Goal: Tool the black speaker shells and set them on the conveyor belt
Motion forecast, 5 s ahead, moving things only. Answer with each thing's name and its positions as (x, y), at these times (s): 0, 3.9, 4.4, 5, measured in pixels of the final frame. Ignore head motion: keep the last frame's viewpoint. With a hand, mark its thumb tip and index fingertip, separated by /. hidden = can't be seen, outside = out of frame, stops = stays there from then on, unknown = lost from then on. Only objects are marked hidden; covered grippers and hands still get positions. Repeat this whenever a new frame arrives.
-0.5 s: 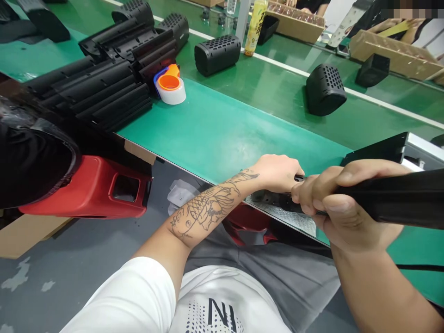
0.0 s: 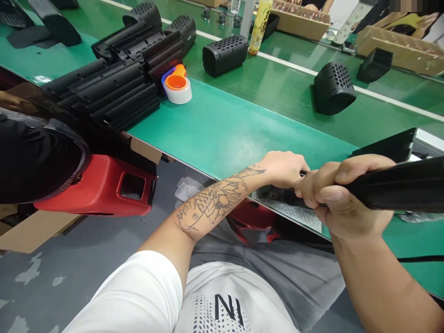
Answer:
black electric screwdriver: (382, 188) outside outside outside
black perforated speaker shell: (286, 193) (359, 89) stops
black perforated speaker shell: (334, 88) (366, 179) (378, 181) (333, 189)
left hand: (304, 185)/(297, 185) (261, 205)/(282, 171) (268, 209)/(288, 166) (272, 209)/(286, 169)
right hand: (315, 193)/(332, 186) outside unknown

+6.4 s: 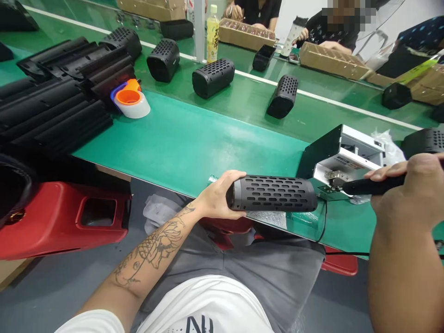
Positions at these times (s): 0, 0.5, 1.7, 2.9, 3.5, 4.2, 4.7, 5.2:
black electric screwdriver: hidden (318, 220) (358, 212) (392, 216) (378, 205) (400, 176) (369, 212) (338, 200)
black perforated speaker shell: (273, 194) (268, 194) (263, 193) (263, 188) (263, 188) (267, 191) (268, 192) (264, 191)
left hand: (243, 214)/(247, 175) (245, 215)/(249, 175) (252, 230)/(236, 189) (273, 207)/(279, 170) (274, 206)/(278, 170) (283, 190)/(272, 166) (276, 182)/(260, 175) (277, 182)/(261, 181)

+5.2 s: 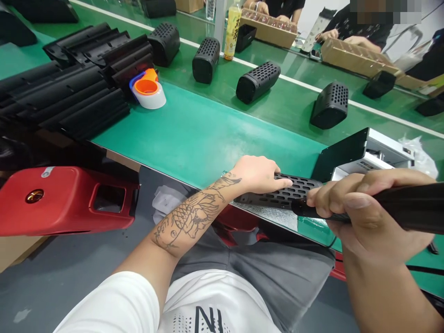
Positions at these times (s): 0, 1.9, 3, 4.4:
black electric screwdriver: (378, 205) (345, 214) (405, 191) hidden
black perforated speaker shell: (279, 191) (275, 193) (276, 192) (339, 112)
black perforated speaker shell: (258, 81) (258, 81) (258, 81) (281, 106)
left hand: (294, 183)/(275, 180) (285, 190)/(279, 182) (268, 188)/(266, 169) (256, 128)/(248, 97)
right hand: (340, 194)/(358, 197) (368, 234)/(360, 194) (418, 192)/(378, 172) unknown

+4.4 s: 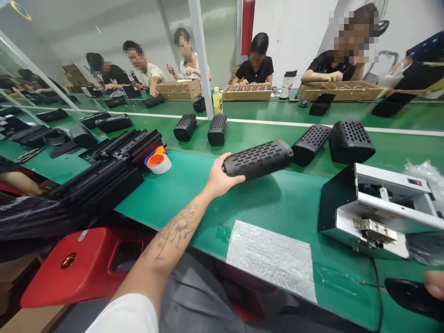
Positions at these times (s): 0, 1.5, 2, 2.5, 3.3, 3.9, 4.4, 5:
black electric screwdriver: hidden hidden hidden (342, 332) (317, 304) hidden hidden (251, 311)
black perforated speaker shell: (258, 160) (247, 284) (251, 286) (237, 292) (223, 287) (237, 288) (218, 294) (213, 286)
left hand: (244, 178)/(232, 155) (247, 272)/(246, 224) (250, 274)/(245, 225) (252, 277)/(245, 226) (254, 279)/(248, 227) (262, 284)/(249, 229) (264, 287)/(252, 229) (266, 286)/(254, 227)

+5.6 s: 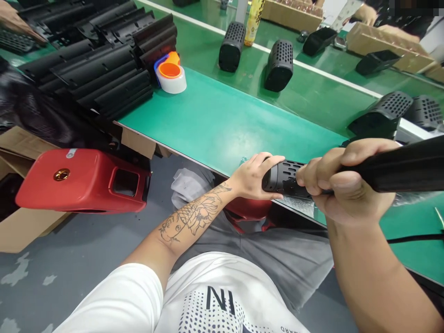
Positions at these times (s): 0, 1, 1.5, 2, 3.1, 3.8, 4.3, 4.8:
black electric screwdriver: (371, 172) outside outside outside outside outside outside (429, 172)
black perforated speaker shell: (291, 179) (296, 174) (301, 189) (299, 174) (298, 175) (303, 176) (300, 176) (299, 176)
left hand: (284, 202)/(284, 159) (280, 203)/(271, 168) (298, 207)/(334, 192) (307, 195)/(315, 156) (306, 197)/(312, 156) (312, 168)/(298, 154) (308, 168)/(294, 159) (307, 167)/(295, 160)
right hand: (332, 181)/(344, 166) (442, 155)/(417, 141) outside outside outside/(436, 180) unknown

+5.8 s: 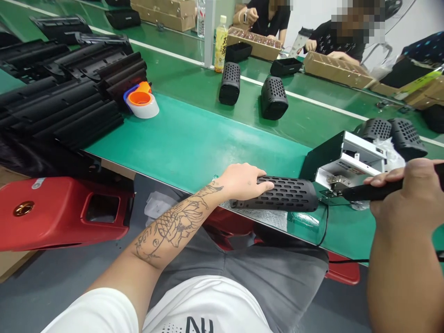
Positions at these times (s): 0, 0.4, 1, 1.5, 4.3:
black electric screwdriver: (339, 210) (337, 217) (303, 194) (301, 200) (407, 217)
black perforated speaker shell: (275, 193) (269, 193) (258, 196) (253, 199) (340, 120)
black perforated speaker shell: (274, 97) (274, 97) (274, 97) (274, 97) (272, 192)
left hand: (274, 185)/(265, 177) (276, 185)/(265, 180) (268, 190)/(263, 189) (266, 193)/(262, 193) (227, 210)/(248, 180)

